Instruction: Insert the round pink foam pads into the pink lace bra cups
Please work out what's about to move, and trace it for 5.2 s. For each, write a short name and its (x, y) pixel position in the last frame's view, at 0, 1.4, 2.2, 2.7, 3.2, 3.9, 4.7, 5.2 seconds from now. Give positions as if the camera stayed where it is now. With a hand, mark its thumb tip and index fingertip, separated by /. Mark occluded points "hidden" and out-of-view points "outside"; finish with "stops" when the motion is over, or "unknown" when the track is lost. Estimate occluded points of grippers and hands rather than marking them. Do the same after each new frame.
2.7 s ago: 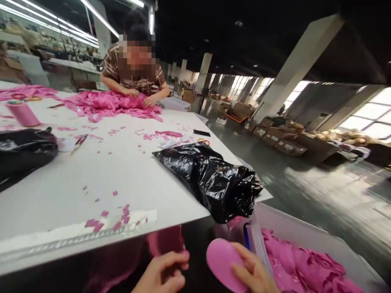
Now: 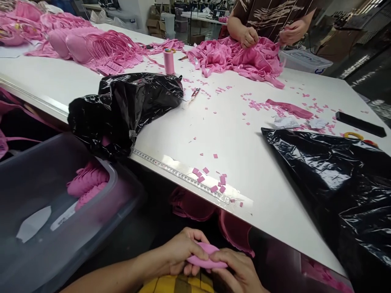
round pink foam pad: (206, 256) (197, 242) hidden hidden hidden hidden hidden hidden
pink lace bra: (214, 216) (214, 216) (202, 211) (206, 214) stops
left hand: (208, 258)/(209, 250) (193, 246)/(201, 247) (175, 197)/(184, 199) (179, 200)/(182, 201) (181, 206)/(183, 208) (187, 210)/(193, 211) stops
right hand: (216, 271)/(210, 262) (198, 246)/(200, 246) unknown

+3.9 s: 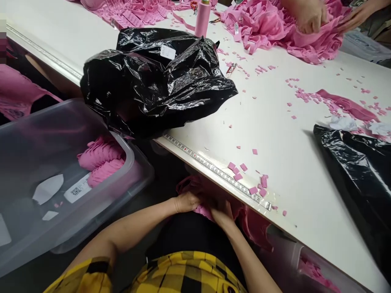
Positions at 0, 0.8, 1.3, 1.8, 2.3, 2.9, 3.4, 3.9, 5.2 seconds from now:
left hand: (203, 200)/(208, 202) (201, 199)/(209, 200) (204, 200)/(210, 202) (207, 201)/(211, 204) (210, 195)/(213, 197) (207, 197)/(214, 192) (206, 202)/(213, 203) (208, 203)/(215, 203) (213, 202)/(216, 200)
right hand: (209, 199)/(206, 197) (209, 201)/(204, 199) (213, 200)/(211, 202) (216, 202)/(214, 203) (217, 197)/(214, 200) (215, 201)/(212, 205) (214, 203)/(211, 205) (215, 204)/(212, 206) unknown

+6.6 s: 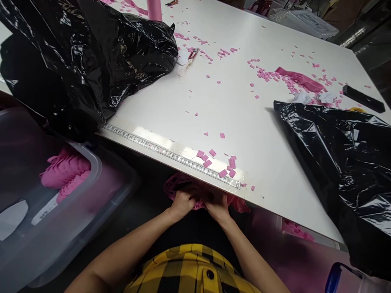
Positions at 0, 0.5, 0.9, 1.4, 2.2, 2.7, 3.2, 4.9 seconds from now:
pink lace bra: (205, 194) (203, 195) (203, 195) (205, 194) (206, 196) (207, 198) (206, 200) (209, 210)
left hand: (197, 195)/(204, 193) (203, 189)/(203, 186) (205, 196)/(202, 195) (210, 197)/(209, 194) (206, 200)/(207, 195) (203, 205)/(201, 201) (199, 203)/(196, 200) (194, 198)/(190, 199)

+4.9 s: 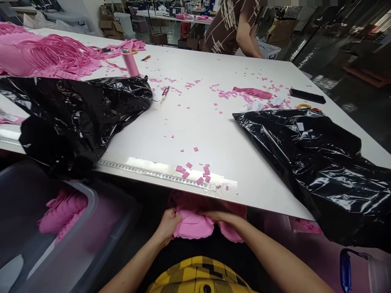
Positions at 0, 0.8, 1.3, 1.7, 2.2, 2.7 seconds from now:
pink lace bra: (205, 221) (205, 218) (209, 217) (211, 218) stops
left hand: (188, 213)/(185, 214) (193, 213)/(188, 222) (189, 223)/(185, 228) (187, 223)/(186, 233) (185, 219)/(185, 232) (187, 218)/(185, 221)

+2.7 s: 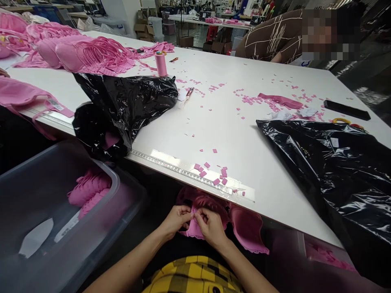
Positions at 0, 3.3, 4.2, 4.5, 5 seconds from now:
pink lace bra: (222, 220) hidden (232, 217) stops
round pink foam pad: hidden hidden (238, 248) (237, 246) (232, 236)
left hand: (198, 214)/(194, 217) (145, 139)/(152, 134) (225, 257)/(231, 262) (231, 265)/(231, 252) (223, 239)/(222, 245)

